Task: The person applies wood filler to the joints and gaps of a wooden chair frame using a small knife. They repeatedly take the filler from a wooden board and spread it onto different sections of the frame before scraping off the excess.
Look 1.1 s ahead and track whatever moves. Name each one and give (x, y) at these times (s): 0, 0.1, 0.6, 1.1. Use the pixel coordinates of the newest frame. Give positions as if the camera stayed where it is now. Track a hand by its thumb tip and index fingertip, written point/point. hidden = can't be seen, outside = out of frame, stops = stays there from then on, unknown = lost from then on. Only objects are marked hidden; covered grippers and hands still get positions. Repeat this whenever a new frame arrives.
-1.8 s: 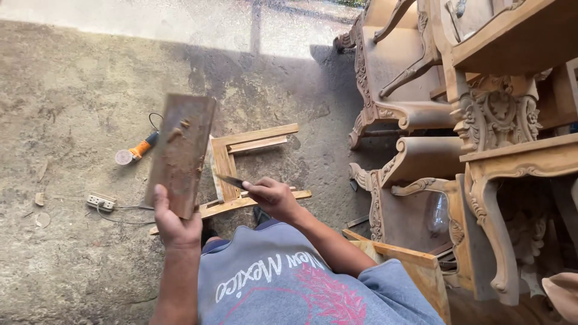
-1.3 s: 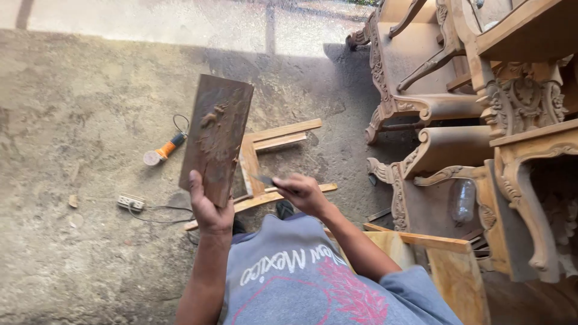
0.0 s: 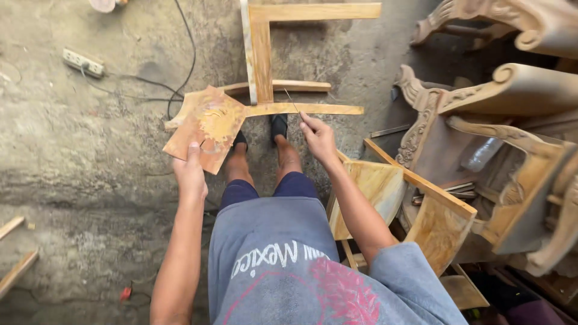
wooden board with filler: (207, 129) (216, 132) (223, 103) (223, 106)
small black-handled knife: (296, 108) (287, 97) (274, 100) (264, 103)
left hand: (193, 143)/(190, 133) (206, 140)/(206, 136) (218, 105)/(213, 105) (219, 109)/(215, 109)
right hand: (301, 122)/(301, 109) (292, 109)/(293, 98) (273, 73)/(274, 71) (270, 117)/(266, 110)

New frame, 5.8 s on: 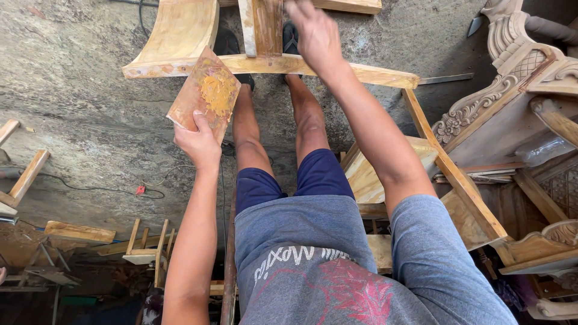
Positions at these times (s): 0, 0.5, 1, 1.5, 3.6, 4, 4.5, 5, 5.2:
wooden board with filler: (206, 95) (205, 98) (206, 101) (207, 99) (178, 126) (185, 125) (187, 118) (185, 130) (190, 128)
small black-handled knife: hidden hidden hidden (289, 93) hidden (224, 125) (257, 140) (236, 158) (238, 158)
left hand: (197, 111)/(190, 108) (197, 113)/(190, 109) (198, 117)/(191, 115) (193, 118)/(190, 111) (163, 149)/(160, 136) (171, 147)/(170, 132) (166, 143)/(166, 127) (164, 153)/(163, 134) (165, 153)/(167, 135)

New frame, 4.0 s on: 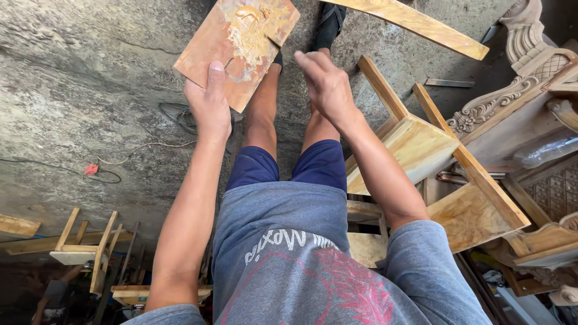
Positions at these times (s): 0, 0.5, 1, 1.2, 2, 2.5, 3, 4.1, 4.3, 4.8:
wooden board with filler: (238, 42) (238, 36) (248, 40) (251, 41) (255, 48) (243, 44) (257, 51) (251, 51) (254, 49) (238, 55)
small black-handled knife: (285, 52) (324, 76) (308, 85) (310, 85) (333, 63) (300, 76) (316, 68) (320, 66) (329, 61) (337, 44)
left hand: (216, 65)/(212, 51) (208, 61)/(205, 45) (219, 61)/(213, 43) (216, 64)/(215, 48) (220, 70)/(217, 50) (213, 68)/(212, 50) (216, 69)/(214, 47) (220, 76)/(211, 55) (224, 76)/(216, 57) (204, 81)/(197, 63)
right hand: (308, 70)/(297, 54) (334, 87)/(335, 75) (315, 94)/(316, 82) (320, 93)/(321, 81) (336, 82)/(339, 66) (314, 102)/(306, 82) (322, 86)/(321, 80) (329, 79)/(335, 68) (337, 70)/(344, 56) (351, 64)/(347, 51)

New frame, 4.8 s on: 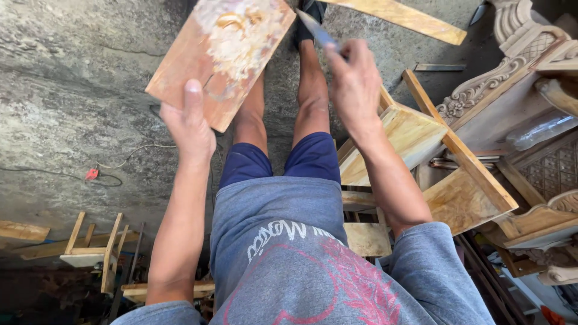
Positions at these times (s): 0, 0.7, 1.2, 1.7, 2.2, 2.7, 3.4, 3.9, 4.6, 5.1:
wooden board with filler: (223, 54) outside outside outside outside outside outside outside outside (342, 15)
small black-handled knife: (323, 38) outside outside outside outside outside (430, 28) (389, 52) (454, 67) outside
plain wooden chair frame: (393, 11) (393, 11) outside outside outside outside outside outside outside outside
left hand: (190, 82)/(183, 64) (71, 47)/(93, 35) outside outside outside outside outside outside outside (322, 46)/(313, 44)
right hand: (338, 58)/(334, 45) outside outside outside outside outside (438, 17)/outside (401, 45)/(391, 27) (448, 77)/(439, 72) outside

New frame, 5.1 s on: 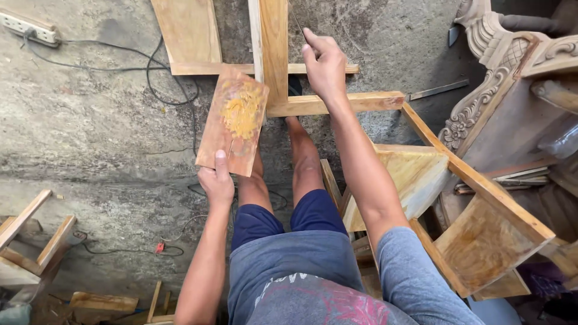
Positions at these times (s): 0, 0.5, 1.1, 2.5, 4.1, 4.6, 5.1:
wooden board with filler: (233, 122) (229, 110) (228, 105) (229, 104) (227, 99) stops
left hand: (220, 152)/(221, 147) (220, 126)/(222, 125) (219, 124)/(222, 122) (218, 125)/(220, 124) (217, 117)/(218, 115) (215, 119)/(216, 117) (215, 123)/(216, 122)
right hand: (305, 47)/(307, 29) outside (269, 2)/outside outside (312, 6)/(312, 9) unknown

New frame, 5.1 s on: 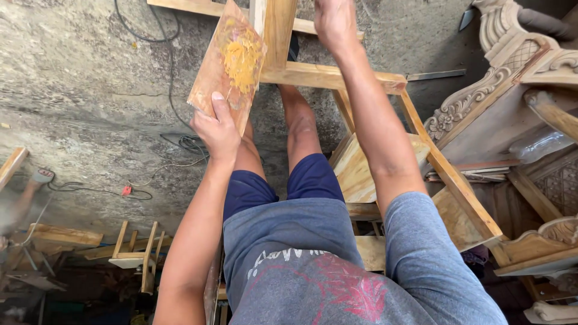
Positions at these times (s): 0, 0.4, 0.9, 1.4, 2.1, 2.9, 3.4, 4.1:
wooden board with filler: (228, 68) (224, 82) (206, 140) (300, 245) (339, 275) (211, 100) (200, 26) outside
small black-handled knife: hidden (286, 77) (337, 148) (360, 303) outside (327, 67) outside outside
left hand: (216, 95)/(217, 91) (207, 106)/(209, 101) (186, 178)/(189, 152) (267, 274)/(264, 249) (288, 300)/(288, 270) (203, 172)/(208, 138) (181, 113)/(193, 69) (199, 64)/(199, 37)

